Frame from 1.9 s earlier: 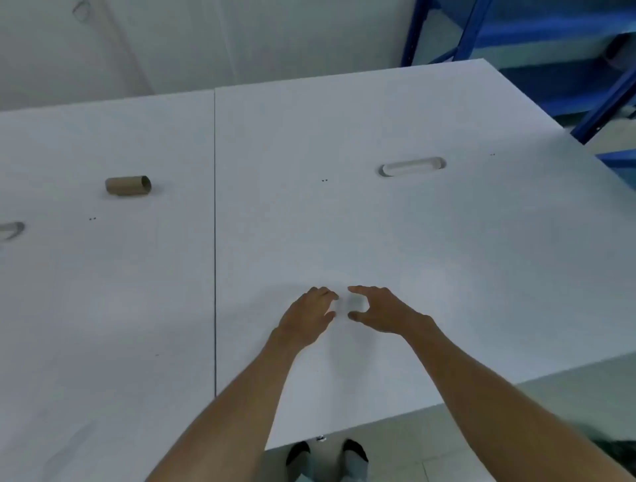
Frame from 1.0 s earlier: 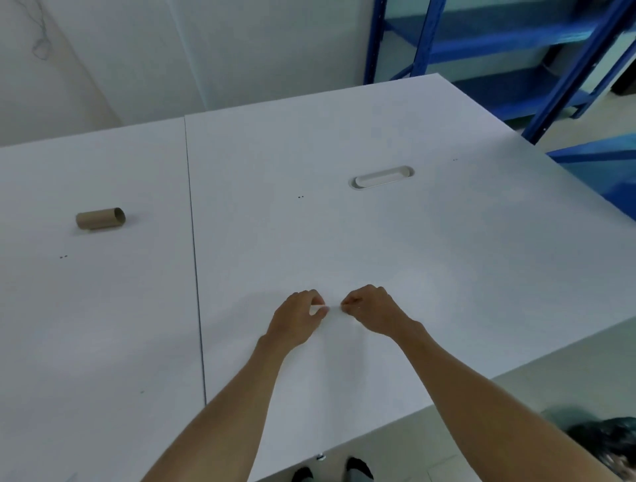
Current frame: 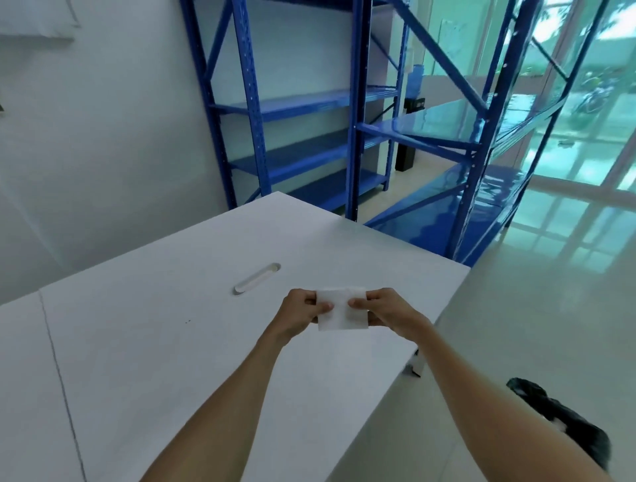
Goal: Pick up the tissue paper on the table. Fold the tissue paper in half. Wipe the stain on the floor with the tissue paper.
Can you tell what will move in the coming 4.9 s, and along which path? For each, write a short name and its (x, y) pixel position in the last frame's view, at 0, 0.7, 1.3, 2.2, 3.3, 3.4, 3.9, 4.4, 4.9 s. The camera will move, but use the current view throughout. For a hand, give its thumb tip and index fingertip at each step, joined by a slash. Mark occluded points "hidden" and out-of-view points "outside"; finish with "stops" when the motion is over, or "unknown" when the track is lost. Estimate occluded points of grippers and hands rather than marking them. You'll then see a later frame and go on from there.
white tissue paper: (342, 308) (602, 364) outside outside outside outside outside outside outside
left hand: (332, 306)/(330, 302) (596, 358)/(576, 326) outside outside outside outside outside stops
right hand: (350, 304)/(349, 305) (627, 355)/(616, 341) outside outside outside outside outside outside outside

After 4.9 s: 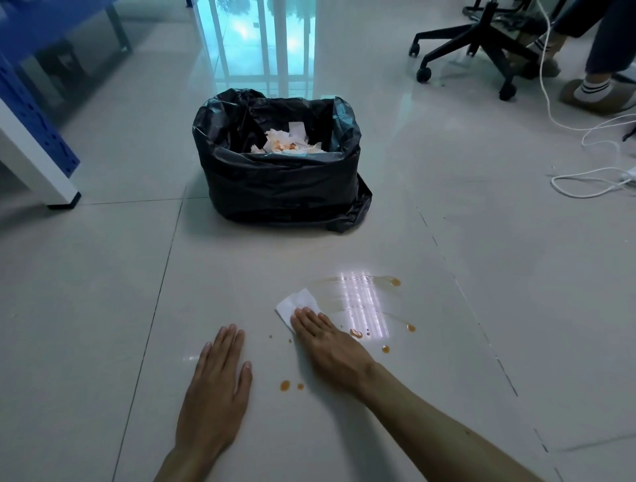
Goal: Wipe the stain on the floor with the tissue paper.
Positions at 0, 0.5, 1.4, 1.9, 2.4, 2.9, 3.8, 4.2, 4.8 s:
white tissue paper: (299, 309) (419, 309) (280, 333) (413, 333) (309, 346) (329, 351) (278, 391) (414, 345) (389, 275)
left hand: (245, 364)/(238, 331) (246, 364)/(238, 329) (237, 364)/(235, 336) (247, 390)/(237, 351) (245, 401)/(237, 361) (240, 406)/(236, 364) (244, 412)/(234, 366) (246, 401)/(237, 363) (254, 341)/(243, 306)
right hand: (316, 336)/(300, 310) (435, 338)/(424, 304) (304, 365)/(284, 332) (431, 382)/(416, 337) (318, 393)/(309, 350) (357, 387)/(330, 347) (309, 440)/(282, 396) (430, 395)/(411, 362) (381, 307)/(388, 272)

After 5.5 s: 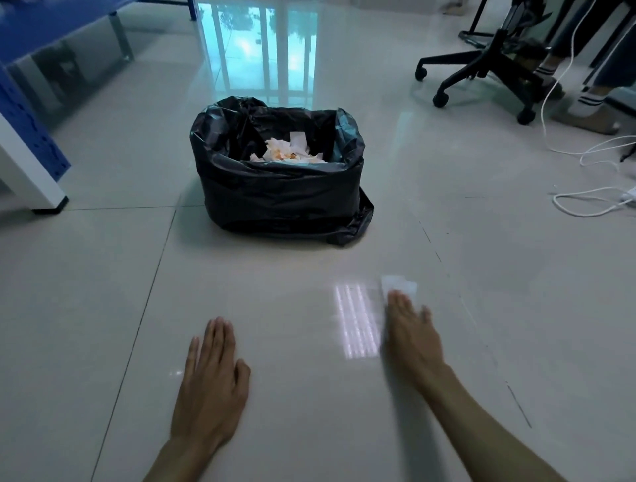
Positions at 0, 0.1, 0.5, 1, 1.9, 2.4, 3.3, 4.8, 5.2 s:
white tissue paper: (399, 291) (425, 302) (329, 334) (297, 381) (297, 367) (409, 333) (426, 377) (441, 335) (244, 345)
left hand: (239, 361)/(225, 324) (238, 361)/(224, 325) (241, 384)/(227, 349) (241, 406)/(228, 363) (240, 406)/(229, 364) (238, 405)/(229, 365) (240, 435)/(230, 387) (234, 393)/(203, 356) (212, 385)/(206, 358)
right hand: (398, 326)/(398, 287) (427, 332)/(427, 294) (337, 388)/(331, 360) (317, 406)/(300, 395) (273, 421)/(289, 368) (379, 350)/(402, 336) (391, 400)/(414, 381) (395, 352)/(430, 330) (219, 391)/(240, 345)

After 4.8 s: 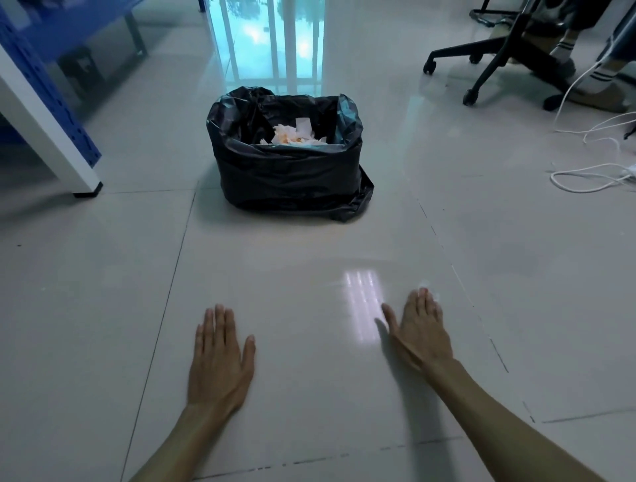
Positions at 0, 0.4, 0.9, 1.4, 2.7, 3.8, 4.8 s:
white tissue paper: (427, 293) (257, 300) (427, 273) (284, 261) (441, 270) (379, 283) (337, 331)
left hand: (250, 337)/(223, 309) (231, 333)/(225, 313) (251, 310)/(234, 286) (242, 315)/(235, 287) (245, 315)/(232, 288) (260, 336)/(249, 303) (263, 366)/(256, 331)
right hand: (386, 307)/(419, 291) (237, 333)/(253, 301) (388, 278)/(418, 268) (278, 287)/(279, 279) (433, 286)/(435, 267) (366, 293)/(376, 295) (326, 359)/(331, 338)

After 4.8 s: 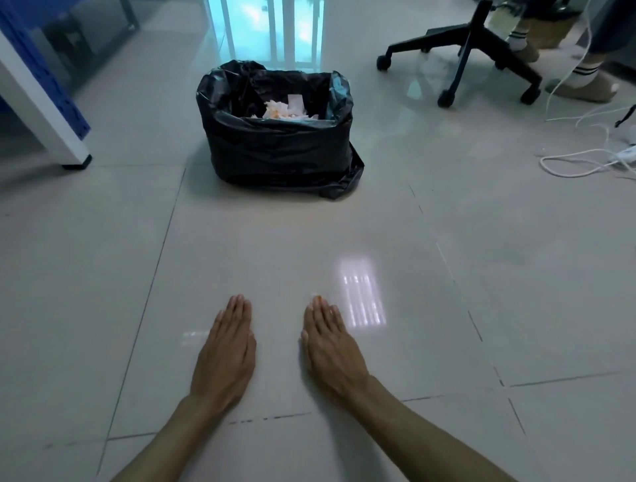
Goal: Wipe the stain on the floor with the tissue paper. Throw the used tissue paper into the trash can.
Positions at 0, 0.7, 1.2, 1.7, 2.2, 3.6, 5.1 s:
white tissue paper: (321, 301) (378, 279) (413, 255) (279, 224) (344, 224) (302, 225) hidden
trash can with black bag: (277, 129) (277, 129) (277, 129) (277, 129) (277, 129) (279, 128) (287, 172)
left hand: (249, 332)/(243, 300) (244, 325)/(242, 300) (238, 287)/(230, 260) (242, 275)/(234, 255) (241, 275)/(233, 249) (257, 141)/(252, 113) (265, 206)/(254, 158)
right hand: (309, 326)/(316, 308) (361, 297)/(374, 291) (400, 272)/(406, 261) (268, 236)/(277, 230) (342, 246)/(338, 219) (313, 244)/(295, 220) (316, 197)/(325, 168)

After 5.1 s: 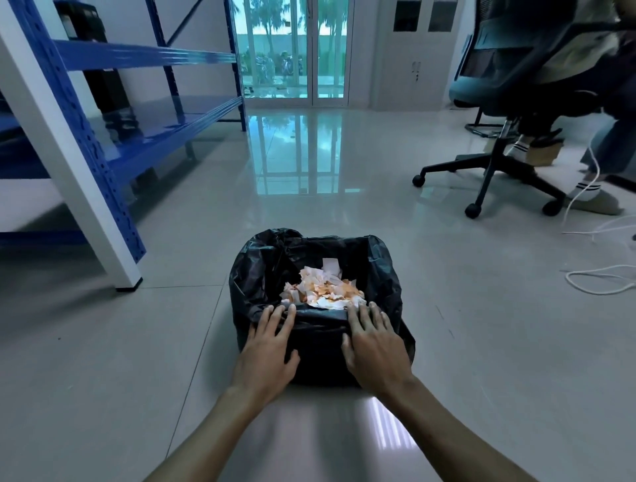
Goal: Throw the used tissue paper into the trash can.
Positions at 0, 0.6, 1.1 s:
trash can with black bag: (318, 308) (316, 274) (315, 258)
left hand: (297, 344)/(290, 299) (299, 315)/(294, 269) (299, 286)/(296, 249)
right hand: (347, 336)/(354, 305) (336, 306)/(349, 265) (340, 287)/(344, 249)

